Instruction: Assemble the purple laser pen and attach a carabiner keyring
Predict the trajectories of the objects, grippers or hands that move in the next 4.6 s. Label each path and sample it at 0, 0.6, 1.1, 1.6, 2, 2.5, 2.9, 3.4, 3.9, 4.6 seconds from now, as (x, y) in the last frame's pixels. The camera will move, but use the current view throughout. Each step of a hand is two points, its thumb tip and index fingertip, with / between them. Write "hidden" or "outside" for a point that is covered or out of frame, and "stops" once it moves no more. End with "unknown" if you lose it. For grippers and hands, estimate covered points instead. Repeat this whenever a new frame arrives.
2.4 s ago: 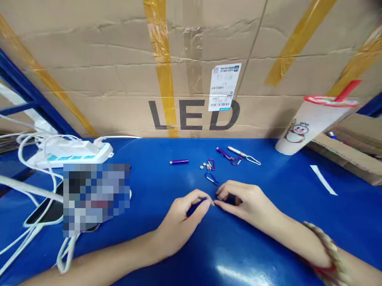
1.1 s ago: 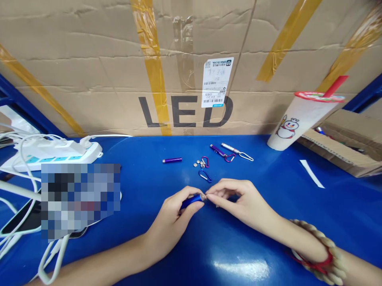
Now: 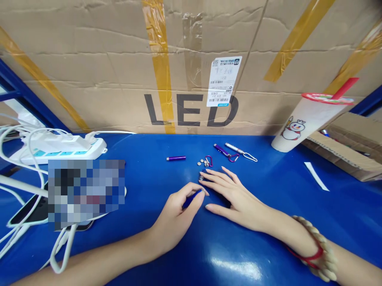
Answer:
blue laser pen barrel: (191, 198) (191, 199) (191, 199) (192, 199) (192, 198) (192, 199) (192, 199) (194, 199) (194, 197) (202, 204)
small silver end cap: (203, 180) (203, 180) (206, 184) (206, 190) (211, 187) (214, 189) (216, 193) (222, 189) (214, 193) (216, 204)
left hand: (204, 191)/(208, 197) (204, 192)/(209, 197) (204, 191)/(208, 197) (206, 192)/(211, 195) (204, 192)/(210, 195) (204, 192)/(210, 195) (204, 192)/(211, 196) (206, 194)/(210, 199) (203, 194)/(209, 197) (210, 206)/(219, 200)
right hand: (205, 209)/(197, 182) (211, 196)/(200, 187) (210, 190)/(201, 178) (209, 193)/(205, 188) (215, 189)/(208, 185) (212, 191)/(206, 189) (211, 202)/(213, 194) (213, 193)/(220, 190) (216, 191)/(211, 194) (213, 206)/(214, 204)

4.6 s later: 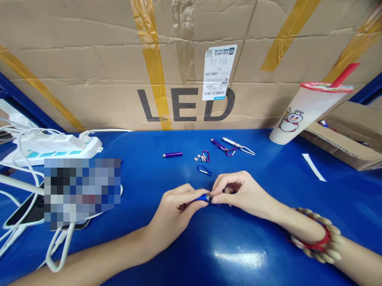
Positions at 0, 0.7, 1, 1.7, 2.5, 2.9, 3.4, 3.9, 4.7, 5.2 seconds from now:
small silver end cap: (209, 199) (208, 199) (208, 198) (209, 203) (206, 199) (203, 199) (205, 198) (204, 198) (206, 206) (205, 204)
left hand: (206, 200)/(215, 195) (204, 198)/(211, 205) (203, 197)/(211, 200) (206, 202)/(215, 206) (205, 201)/(212, 198) (204, 202)/(211, 197) (204, 202)/(210, 198) (204, 202)/(210, 198) (206, 208)/(208, 205) (205, 207)/(208, 203)
right hand: (209, 200)/(211, 198) (206, 201)/(209, 198) (213, 200)/(207, 199) (212, 201)/(211, 208) (208, 201)/(209, 199) (203, 203)/(207, 202) (204, 201)/(209, 200) (204, 201)/(207, 199) (203, 206)/(208, 208) (202, 205)/(210, 208)

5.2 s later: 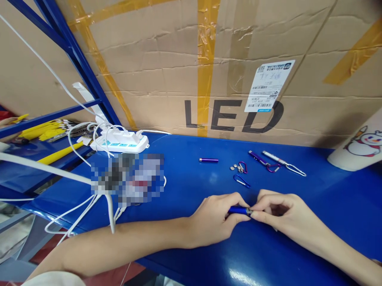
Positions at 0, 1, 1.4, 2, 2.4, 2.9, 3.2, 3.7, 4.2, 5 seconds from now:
blue laser pen barrel: (238, 211) (240, 210) (240, 208) (240, 208) (242, 210) (238, 203) (241, 210) (241, 212) (240, 213) (237, 208)
small silver end cap: (249, 212) (256, 212) (256, 210) (255, 208) (254, 206) (254, 204) (256, 212) (255, 215) (254, 216) (253, 205)
left hand: (248, 215)/(250, 212) (247, 212)/(249, 217) (251, 213)/(253, 213) (245, 211)/(244, 216) (246, 213)/(260, 215) (242, 202)/(251, 209) (246, 210)/(252, 217) (246, 213)/(248, 218) (246, 215)/(249, 218) (248, 211)/(253, 206)
right hand: (246, 212)/(253, 219) (261, 213)/(256, 212) (257, 209)/(258, 209) (255, 208)/(261, 216) (255, 210)/(269, 224) (261, 206)/(254, 203) (263, 210)/(258, 215) (262, 212)/(257, 215) (251, 212)/(256, 220) (255, 206)/(257, 205)

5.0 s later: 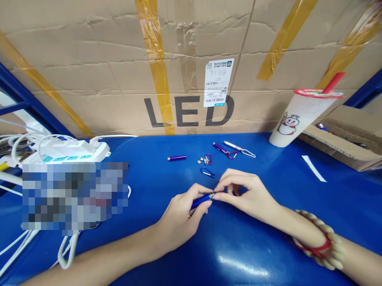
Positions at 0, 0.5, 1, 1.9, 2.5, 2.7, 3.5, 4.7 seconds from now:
small silver end cap: (213, 195) (211, 194) (213, 196) (213, 194) (214, 197) (214, 200) stops
left hand: (209, 202)/(213, 196) (207, 198)/(213, 198) (207, 199)/(216, 199) (205, 195)/(216, 195) (208, 201)/(212, 201) (208, 203)/(212, 206) (207, 206)/(209, 211) (210, 205)/(218, 198)
right hand: (213, 195)/(216, 194) (222, 195)/(214, 191) (219, 198)/(215, 194) (216, 197)/(214, 193) (219, 197)/(215, 198) (218, 199)/(216, 201) (212, 203)/(216, 208) (210, 199)/(219, 203)

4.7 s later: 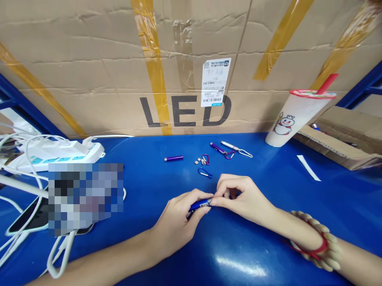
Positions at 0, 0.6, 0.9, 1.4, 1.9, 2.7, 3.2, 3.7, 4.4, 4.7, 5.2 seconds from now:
blue laser pen barrel: (199, 205) (197, 204) (193, 200) stops
small silver end cap: (210, 202) (209, 197) (205, 190) (208, 192) stops
left hand: (208, 206)/(216, 200) (207, 201)/(211, 201) (204, 194)/(207, 194) stops
right hand: (208, 200)/(217, 204) (211, 185)/(216, 205) (216, 181)/(208, 179) (215, 188)/(208, 178) (218, 183)/(217, 191) (216, 187)/(209, 179) (217, 186)/(210, 176) (218, 186)/(213, 179) (215, 187)/(209, 178) (216, 186)/(209, 178) (218, 187)/(210, 178)

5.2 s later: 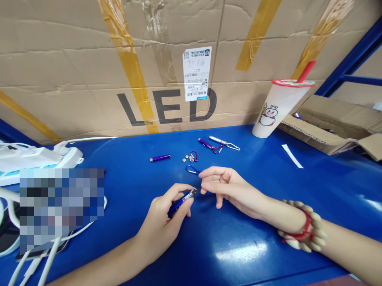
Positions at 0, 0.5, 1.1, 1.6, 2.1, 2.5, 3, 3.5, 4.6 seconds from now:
right hand: (201, 186)/(195, 177) (200, 190)/(194, 178) (201, 189)/(195, 177) (199, 188)/(192, 175) (200, 192)/(195, 178) (231, 157)/(253, 190) (217, 161)/(279, 200) (219, 155)/(275, 197) (247, 194)/(251, 194)

